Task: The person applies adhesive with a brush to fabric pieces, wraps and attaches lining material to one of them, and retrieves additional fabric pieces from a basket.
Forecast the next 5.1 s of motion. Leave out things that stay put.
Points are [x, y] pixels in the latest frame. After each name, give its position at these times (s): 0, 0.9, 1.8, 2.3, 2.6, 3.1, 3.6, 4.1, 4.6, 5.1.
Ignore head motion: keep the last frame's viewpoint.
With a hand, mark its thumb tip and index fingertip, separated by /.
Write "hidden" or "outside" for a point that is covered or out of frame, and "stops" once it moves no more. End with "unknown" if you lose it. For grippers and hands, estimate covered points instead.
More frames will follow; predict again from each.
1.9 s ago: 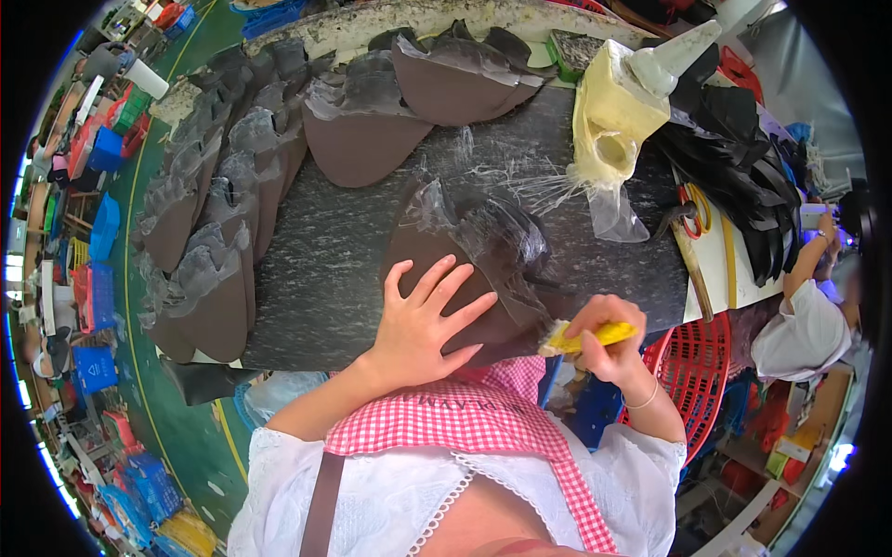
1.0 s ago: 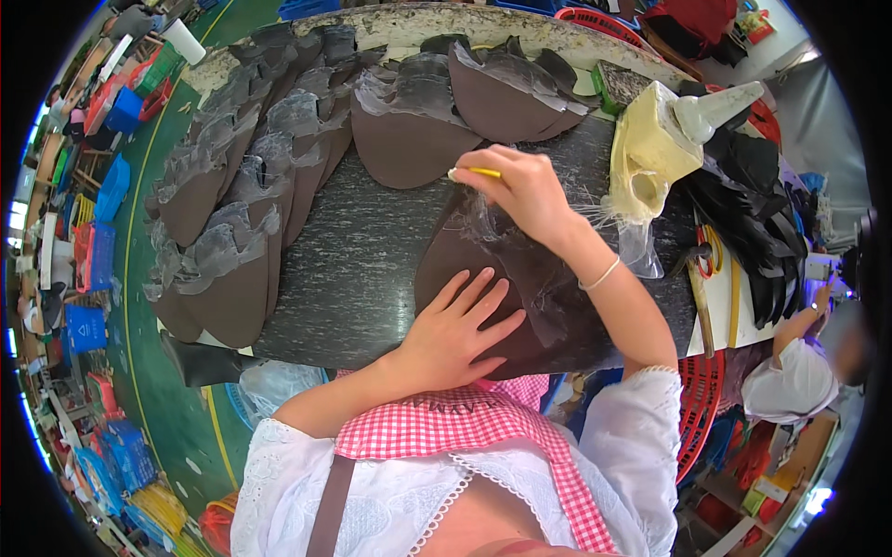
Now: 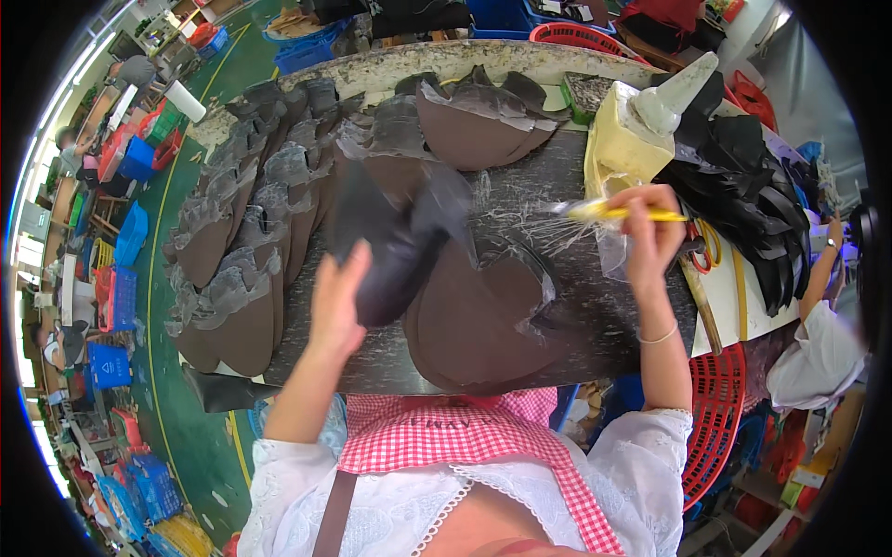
yellow glue brush: [620, 213] [510, 239] [582, 262] [600, 348] [609, 255] [481, 226] [545, 228] [646, 178] [514, 239] [592, 267]
brown fabric shoe piece: [393, 237] [455, 146] stops
brown fabric shoe piece: [481, 317] [481, 317] [481, 317] [481, 317] [481, 317] [481, 317] [429, 255] [397, 154] stops
left hand: [359, 241]/[366, 229] [476, 372]/[493, 322] [479, 374]/[507, 327] [475, 373]/[495, 331] [479, 376]/[498, 333] [476, 372]/[500, 328] [411, 258]/[421, 244] [452, 267]/[450, 222] [482, 382]/[497, 326] [479, 380]/[496, 323]
right hand: [631, 198]/[626, 206] [508, 241]/[510, 237] [577, 255]/[572, 256] [592, 345]/[595, 337] [606, 235]/[603, 247] [473, 224]/[481, 212] [559, 228]/[554, 219] [635, 167]/[643, 173] [505, 241]/[509, 235] [581, 259]/[580, 259]

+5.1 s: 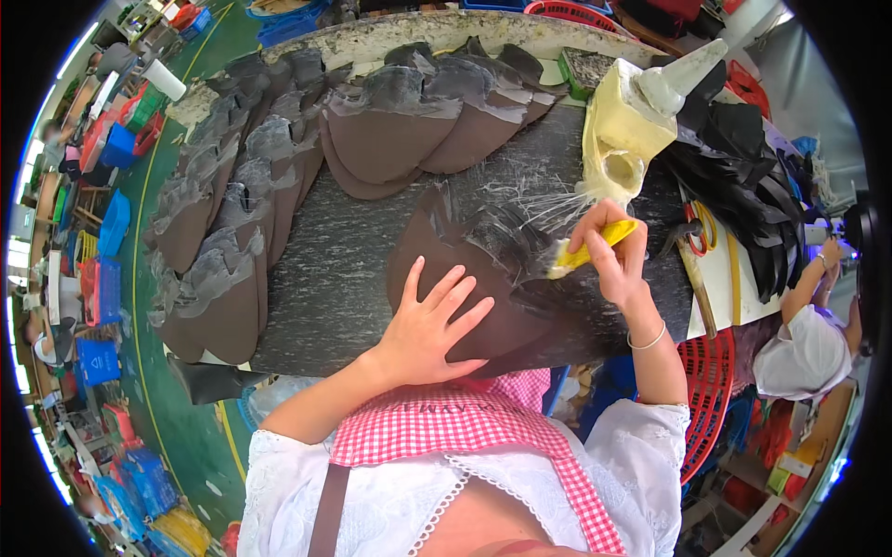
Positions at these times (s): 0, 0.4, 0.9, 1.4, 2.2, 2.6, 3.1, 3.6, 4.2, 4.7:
yellow glue brush: [592, 246] [575, 337] [471, 228] [655, 181] [522, 234] [638, 160] [577, 225] [594, 302] [641, 149] [641, 149]
brown fabric shoe piece: [471, 276] [471, 276] [471, 276] [435, 257] [412, 254] [333, 123] [375, 143] stops
left hand: [476, 361]/[493, 302] [478, 361]/[492, 306] [474, 365]/[490, 315] [405, 266]/[420, 249] [384, 249]/[401, 232] [325, 179]/[311, 146] [468, 352]/[479, 292] [469, 351]/[476, 334] [477, 343]/[475, 336] [459, 291]/[459, 282]
right hand: [582, 237]/[581, 238] [563, 339]/[571, 331] [459, 225]/[461, 224] [653, 170]/[647, 176] [526, 243]/[530, 232] [629, 154]/[636, 160] [574, 210]/[573, 218] [567, 285]/[570, 281] [528, 365]/[527, 358] [503, 360]/[498, 343]

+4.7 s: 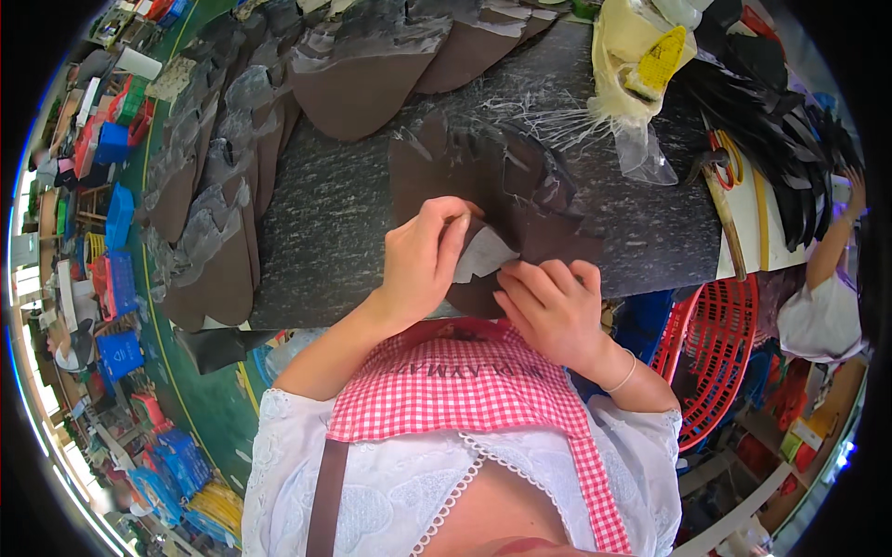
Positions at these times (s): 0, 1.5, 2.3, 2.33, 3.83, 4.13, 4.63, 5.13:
yellow glue brush: [661, 60] [661, 60] [661, 60] [661, 60] [656, 74] [727, 104] [619, 149] [578, 158]
left hand: [463, 219]/[462, 209] [448, 189]/[444, 185] [441, 188]/[437, 186] [443, 188]/[438, 185] [481, 266]/[508, 215] [489, 306]/[520, 255] [475, 296]/[519, 249] [490, 299]/[521, 248]
right hand: [517, 298]/[510, 278] [483, 209]/[482, 200] [476, 214]/[480, 206] [477, 213]/[482, 206] [644, 69]/[654, 73] [714, 89]/[714, 92] [597, 152]/[597, 142] [571, 165]/[570, 158]

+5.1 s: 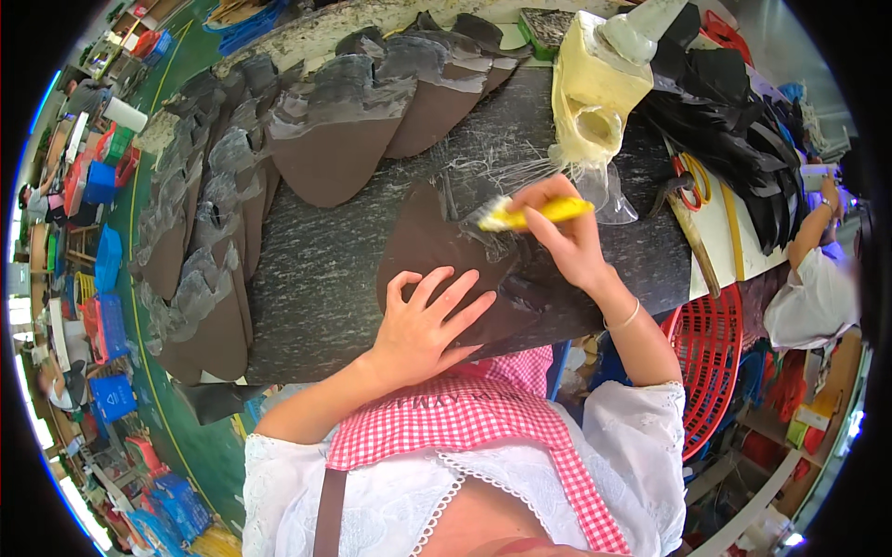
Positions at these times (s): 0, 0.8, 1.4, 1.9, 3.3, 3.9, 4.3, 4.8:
yellow glue brush: [537, 213] [582, 334] [472, 209] [521, 168] [550, 264] [659, 166] [601, 110] [559, 202]
brown fabric shoe piece: [457, 272] [457, 272] [457, 272] [457, 272] [439, 242] [324, 102] [345, 22] [348, 26]
left hand: [467, 348]/[491, 300] [469, 346]/[484, 302] [477, 347]/[484, 305] [462, 351]/[475, 306] [424, 265]/[425, 233] [279, 148]/[277, 107] [358, 31]/[361, 6] [455, 350]/[478, 301]
right hand: [532, 219]/[531, 212] [563, 329]/[573, 318] [471, 203]/[481, 204] [519, 173]/[527, 159] [556, 256]/[547, 242] [640, 161]/[644, 155] [588, 110]/[598, 112] [539, 214]/[538, 209]

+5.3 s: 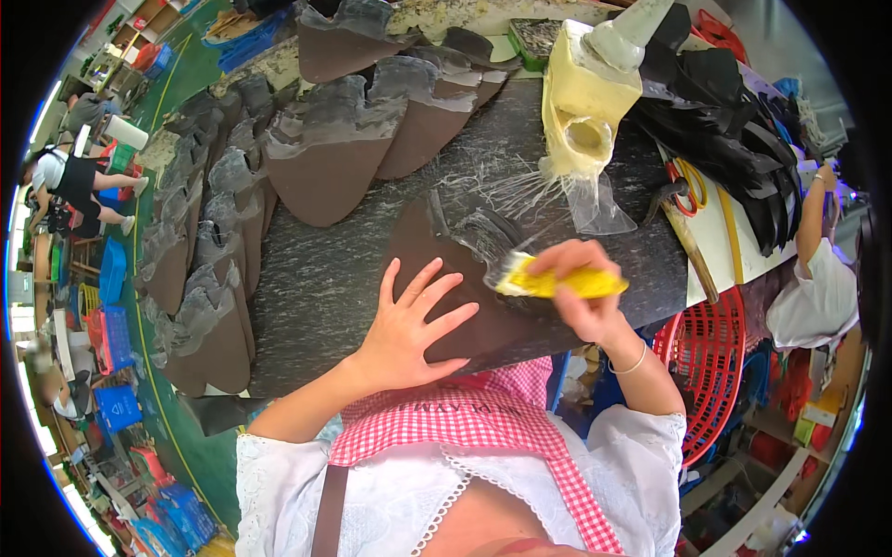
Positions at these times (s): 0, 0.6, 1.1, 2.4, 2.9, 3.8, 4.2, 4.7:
yellow glue brush: [560, 281] [586, 345] [495, 113] [598, 199] [566, 260] [572, 305] [441, 196] [604, 154]
left hand: [457, 362]/[478, 313] [458, 360]/[475, 309] [457, 341]/[467, 291] [464, 359]/[478, 311] [466, 358]/[482, 313] [463, 357]/[480, 310] [473, 355]/[487, 309] [461, 306]/[475, 270]
right hand: [558, 273]/[561, 269] [562, 346]/[573, 337] [485, 122]/[487, 111] [602, 177]/[598, 181] [550, 248]/[553, 245] [557, 302]/[564, 293] [429, 209]/[436, 201] [576, 146]/[585, 139]

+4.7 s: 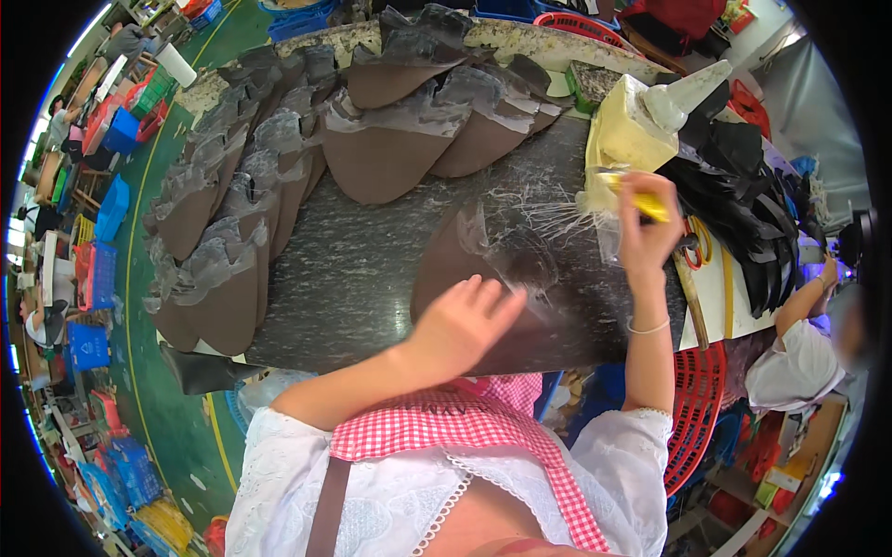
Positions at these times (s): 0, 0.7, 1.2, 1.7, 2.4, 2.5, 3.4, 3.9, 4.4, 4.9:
yellow glue brush: [638, 201] [650, 180] [665, 201] [654, 186] [586, 298] [580, 301] [530, 255] [602, 292] [494, 188] [599, 206]
brown fabric shoe piece: [484, 278] [408, 67] [405, 101] stops
brown fabric shoe piece: hidden [484, 298] [482, 303] [466, 299] [477, 279] [477, 279] [477, 279] [477, 279] [477, 279] [475, 261]
left hand: [484, 311]/[505, 280] [391, 129]/[388, 89] [496, 270]/[509, 243] [500, 274]/[515, 246] [456, 351]/[491, 309] [457, 349]/[492, 306] [457, 342]/[487, 295] [458, 343]/[487, 296] [464, 347]/[495, 300] [452, 313]/[482, 271]
right hand: [616, 189]/[624, 184] [648, 177]/[652, 182] [662, 189]/[660, 193] [653, 178]/[651, 183] [572, 291]/[575, 287] [572, 298]/[575, 293] [527, 271]/[532, 266] [584, 277]/[584, 279] [487, 188]/[489, 190] [592, 203]/[591, 188]

